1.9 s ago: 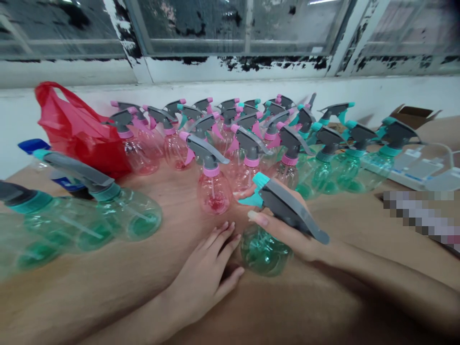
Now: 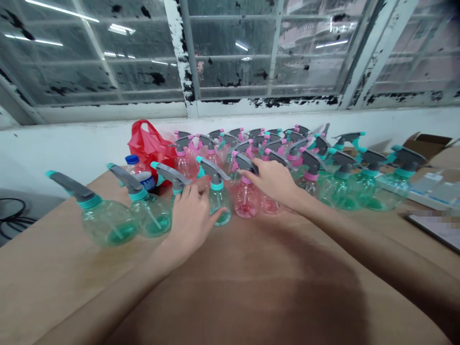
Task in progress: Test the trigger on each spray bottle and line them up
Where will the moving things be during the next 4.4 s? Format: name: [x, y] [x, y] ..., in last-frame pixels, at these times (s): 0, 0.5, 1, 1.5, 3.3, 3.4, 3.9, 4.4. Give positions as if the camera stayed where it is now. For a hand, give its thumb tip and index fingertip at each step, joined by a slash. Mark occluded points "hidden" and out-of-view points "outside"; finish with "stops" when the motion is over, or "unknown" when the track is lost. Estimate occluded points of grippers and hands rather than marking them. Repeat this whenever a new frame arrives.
pink spray bottle with grey head: [246, 187] [253, 199] [258, 206] [258, 209] [295, 230] [293, 225] [300, 220] [298, 219]
left hand: [221, 206]/[211, 189] [220, 204]/[210, 188] [218, 206]/[211, 190] [203, 237]/[204, 226] unknown
right hand: [242, 171]/[252, 173] [248, 183]/[261, 187] [254, 191]/[270, 196] [255, 210]/[262, 204] [280, 219]/[279, 212] [279, 212]/[281, 209] [283, 204]/[295, 209] [282, 210]/[277, 198]

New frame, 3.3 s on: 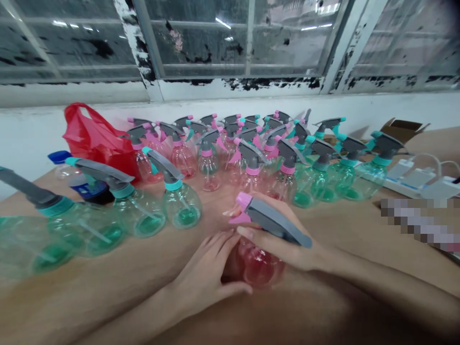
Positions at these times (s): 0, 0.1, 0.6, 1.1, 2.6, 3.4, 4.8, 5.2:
pink spray bottle with grey head: [263, 244] [260, 237] [268, 228] [266, 225] hidden [266, 223] [266, 219] [266, 219]
right hand: [242, 234]/[241, 226] [242, 226]/[245, 220] [247, 215]/[262, 220] [247, 221]/[242, 206] unknown

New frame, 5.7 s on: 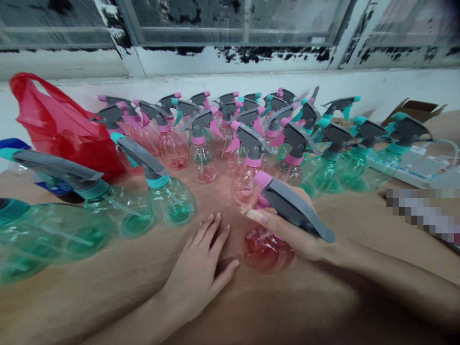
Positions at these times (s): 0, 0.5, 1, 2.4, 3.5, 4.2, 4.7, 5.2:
pink spray bottle with grey head: [272, 228] [270, 222] [270, 223] [275, 231] [215, 207] [210, 181] stops
pink spray bottle with grey head: [252, 169] [252, 169] [252, 169] [252, 169] [252, 169] [252, 169] [252, 169] [262, 173]
left hand: [234, 260]/[230, 228] [235, 261]/[231, 227] [235, 261]/[230, 228] [237, 260]/[230, 228] [219, 286]/[219, 256] [217, 284]/[220, 256] [224, 272]/[233, 248] [239, 249]/[246, 240]
right hand: [248, 214]/[257, 215] [253, 209]/[245, 200] [251, 209]/[245, 200] [271, 224]/[252, 198] [208, 222]/[220, 190] [204, 194]/[219, 172] [258, 178]/[267, 165] [245, 185]/[259, 164]

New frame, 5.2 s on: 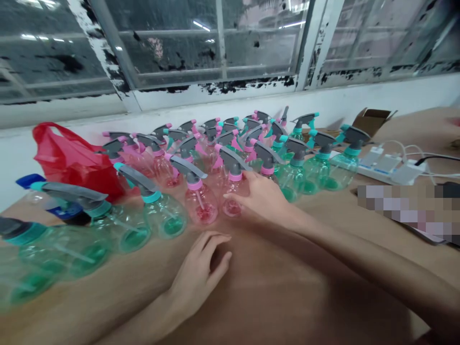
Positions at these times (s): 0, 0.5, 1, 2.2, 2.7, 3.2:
pink spray bottle with grey head: [234, 184] [252, 239] [257, 263] [249, 230] stops
left hand: [225, 252]/[231, 244] [252, 263]/[238, 222] unknown
right hand: [227, 195]/[239, 176] [249, 259]/[253, 228] [237, 257]/[246, 243] [237, 223]/[242, 222] [239, 223]/[234, 211] [240, 225]/[232, 210]

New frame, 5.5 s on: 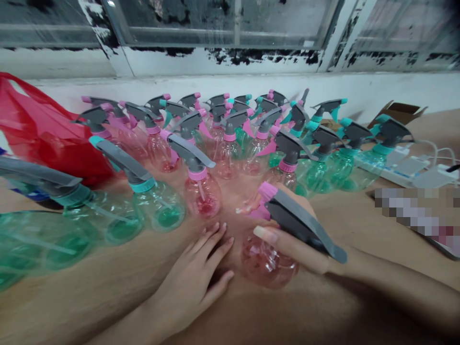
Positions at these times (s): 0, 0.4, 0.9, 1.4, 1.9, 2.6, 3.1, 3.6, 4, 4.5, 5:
right hand: [255, 232]/[256, 223] [259, 237]/[256, 222] [258, 237]/[253, 222] [259, 235]/[254, 220] [255, 232]/[259, 228] [258, 232]/[249, 216] [258, 234]/[261, 225] unknown

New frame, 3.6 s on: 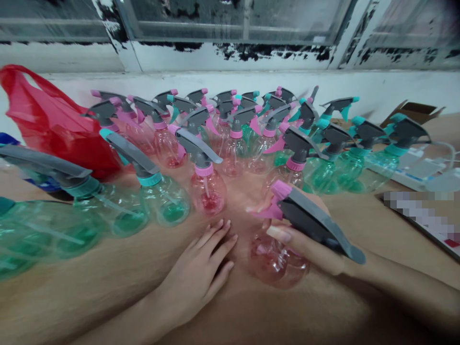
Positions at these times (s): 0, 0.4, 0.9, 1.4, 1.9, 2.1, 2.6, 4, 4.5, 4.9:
pink spray bottle with grey head: [283, 237] [285, 237] [290, 242] [284, 235] [281, 231] [263, 203] [249, 175] [250, 168] stops
pink spray bottle with grey head: [292, 171] [292, 171] [292, 171] [292, 171] [292, 171] [292, 171] [292, 171] [295, 186] [314, 250] [354, 266]
left hand: [230, 261]/[237, 238] [229, 263]/[236, 240] [230, 263]/[236, 238] [231, 263]/[236, 238] [230, 262]/[235, 239] [229, 261]/[235, 239] [227, 260]/[234, 236] [262, 244]/[267, 218] [313, 288]/[301, 227] unknown

